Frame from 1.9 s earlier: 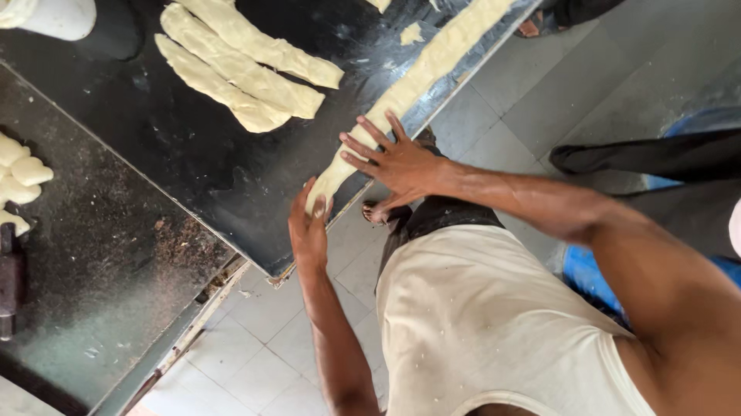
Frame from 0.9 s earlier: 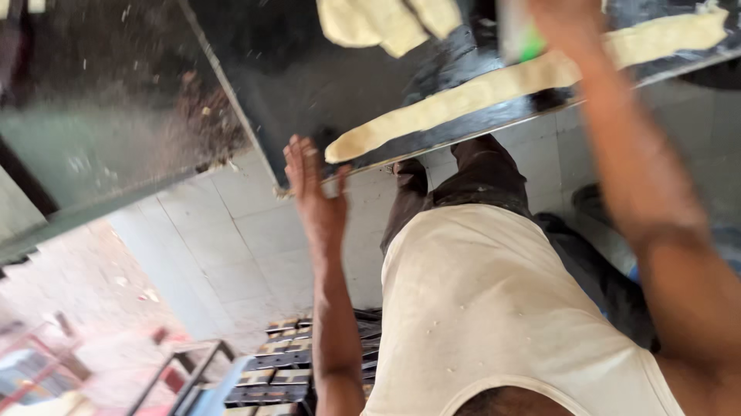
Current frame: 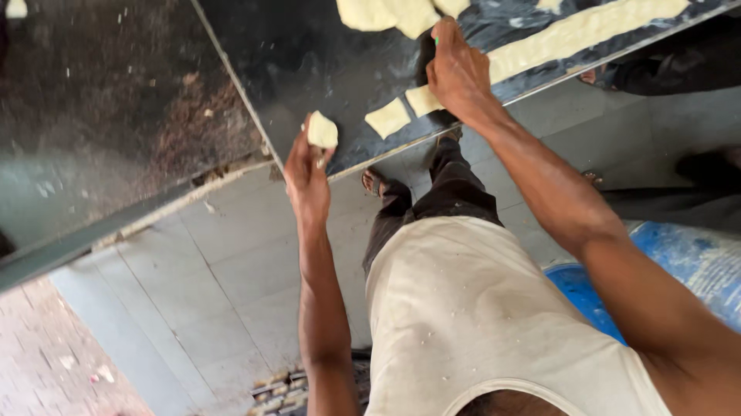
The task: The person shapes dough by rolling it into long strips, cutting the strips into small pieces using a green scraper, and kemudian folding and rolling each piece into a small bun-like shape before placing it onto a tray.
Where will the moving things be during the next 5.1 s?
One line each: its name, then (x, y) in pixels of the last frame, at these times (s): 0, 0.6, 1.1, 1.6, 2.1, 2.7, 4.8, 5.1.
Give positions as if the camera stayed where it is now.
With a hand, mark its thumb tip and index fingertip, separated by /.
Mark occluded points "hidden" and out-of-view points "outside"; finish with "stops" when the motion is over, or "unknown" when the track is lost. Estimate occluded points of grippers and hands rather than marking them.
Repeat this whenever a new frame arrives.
green dough scraper: (435, 42) outside outside outside stops
small dough piece: (322, 131) (381, 120) (417, 106) (449, 78) (466, 59) (469, 85) hidden hidden
small dough piece: hidden hidden (615, 21) (615, 21) (615, 21) (615, 21) (615, 21) (589, 50)
left hand: (323, 144)/(307, 115) (398, 131)/(383, 105) (427, 111)/(407, 93) (461, 80)/(445, 68) (468, 70)/(464, 60) (469, 95)/(483, 70) (574, 82)/(580, 51) (559, 72)/(568, 60)
right hand: (435, 54)/(443, 25) (547, 9)/outside outside unknown

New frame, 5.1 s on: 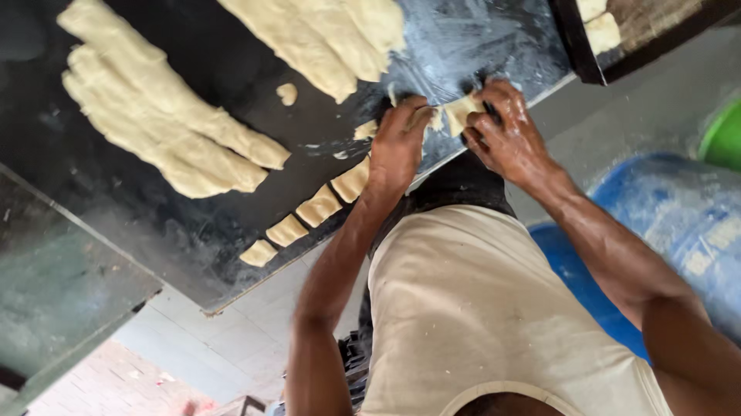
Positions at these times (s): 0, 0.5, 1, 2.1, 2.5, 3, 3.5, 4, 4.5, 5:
small dough piece: (403, 108) (403, 108) (403, 108) (403, 108) (403, 108) (403, 108) (403, 108) (384, 146) (276, 105) (320, 76)
small dough piece: (433, 118) (241, 174) (224, 139) (286, 229) (449, 286) (383, 112) hidden hidden hidden hidden
left hand: (426, 128)/(431, 111) (260, 190)/(238, 165) (248, 144)/(230, 124) (311, 227)/(295, 212) (316, 174)/(303, 153) (377, 124)/(387, 92) (288, 123)/(295, 98) (342, 185)/(340, 169) (228, 202)/(208, 189) (261, 157)/(252, 139)
right hand: (465, 134)/(472, 123) (348, 143)/(347, 136) (294, 164)/(276, 167) (313, 222)/(284, 193) (370, 240)/(359, 232) (388, 139)/(381, 121) unknown

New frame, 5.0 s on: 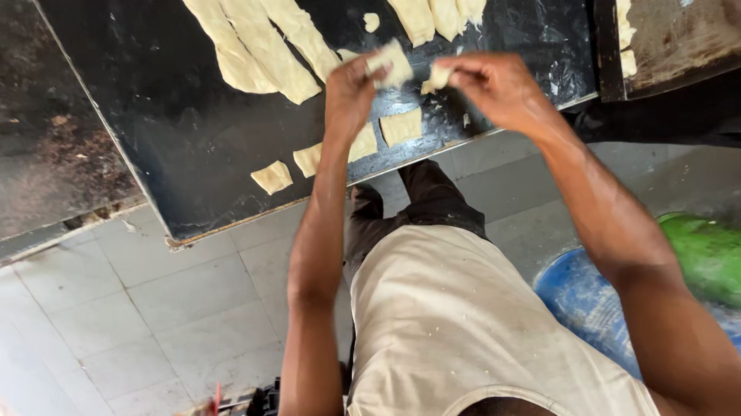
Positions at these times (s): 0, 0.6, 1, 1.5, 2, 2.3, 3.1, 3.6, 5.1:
small dough piece: (401, 127) (401, 127) (401, 127) (401, 127) (365, 157) (304, 144) (344, 140) (356, 145) hidden
small dough piece: (390, 64) (413, 111) (443, 98) outside hidden hidden hidden hidden hidden
left hand: (382, 69)/(378, 51) (401, 123)/(418, 93) (437, 104)/(445, 75) (462, 44)/(480, 10) (371, 166)/(375, 155) (292, 165)/(297, 139) (341, 166)/(332, 121) (348, 175)/(355, 152) (320, 149)/(302, 133)
right hand: (448, 77)/(435, 68) (421, 120)/(439, 93) (458, 106)/(458, 83) outside unknown

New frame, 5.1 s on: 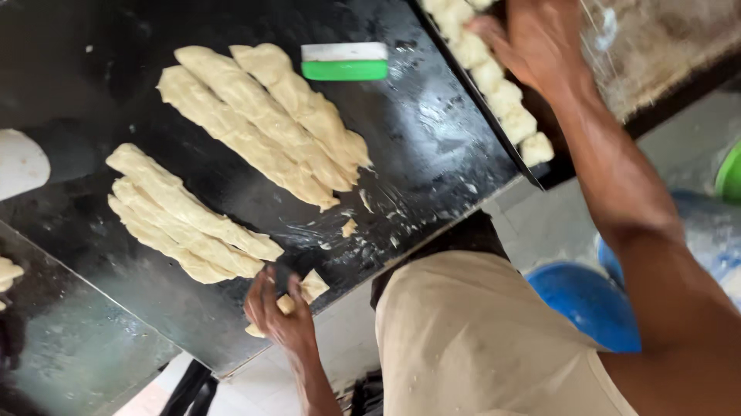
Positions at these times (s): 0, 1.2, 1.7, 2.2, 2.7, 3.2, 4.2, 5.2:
small dough piece: (286, 304) (286, 304) (286, 304) (286, 304) (286, 304) (286, 304) (276, 307) (323, 250)
small dough piece: (313, 285) (306, 272) (304, 245) (299, 279) (326, 276) (369, 215) hidden hidden
left hand: (295, 276)/(276, 271) (310, 271)/(309, 255) (310, 248)/(305, 237) (309, 271)/(310, 247) (323, 267)/(318, 248) (364, 225)/(372, 199) (282, 311)/(267, 298) (323, 251)/(325, 237)

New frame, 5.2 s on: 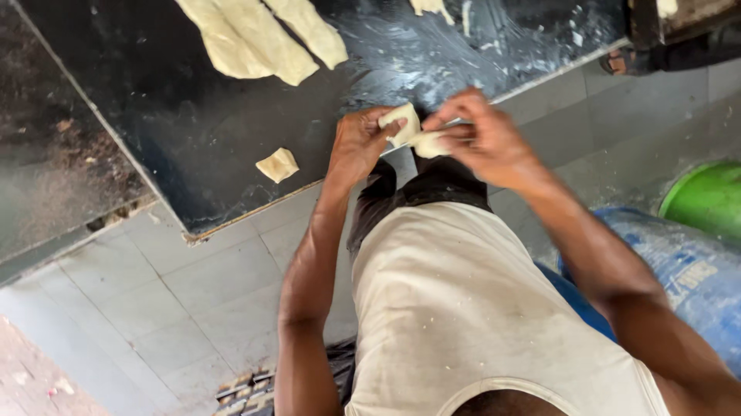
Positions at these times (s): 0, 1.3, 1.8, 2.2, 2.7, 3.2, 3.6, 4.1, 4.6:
small dough piece: (277, 165) (277, 165) (277, 165) (277, 165) (269, 176) (378, 142) (426, 138) (434, 123) (506, 100)
small dough piece: (401, 124) (433, 100) outside hidden hidden hidden hidden hidden hidden
left hand: (399, 126)/(400, 115) (425, 109)/(429, 87) (410, 41)/(424, 15) (255, 200)/(228, 171) (254, 195)/(247, 182) (374, 149)/(374, 130) (416, 163)/(409, 113) (412, 156)/(419, 126) (461, 123)/(473, 108)
right hand: (450, 132)/(448, 109) (439, 123)/(441, 89) outside unknown

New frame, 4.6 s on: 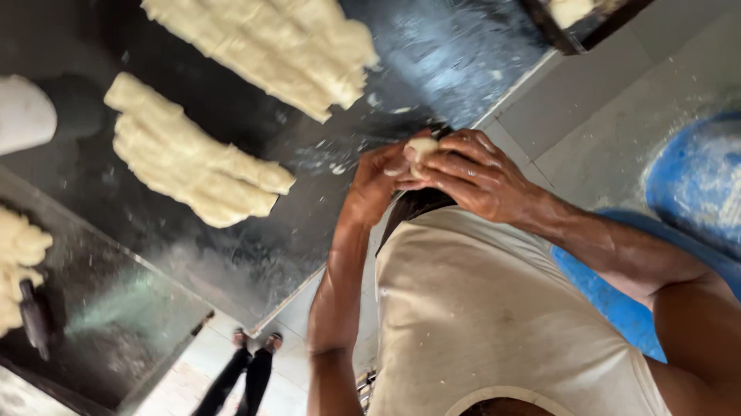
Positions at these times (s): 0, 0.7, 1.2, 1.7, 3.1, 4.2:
long dough strip: (237, 60) (237, 60) (237, 60) (281, 80) (222, 131) (341, 160)
left hand: (413, 152)/(423, 128) (330, 179)/(316, 163) (341, 264)/(335, 252) (318, 72)/(239, 56) (287, 159)/(254, 157) (340, 187)/(303, 170)
right hand: (431, 180)/(421, 166) outside unknown

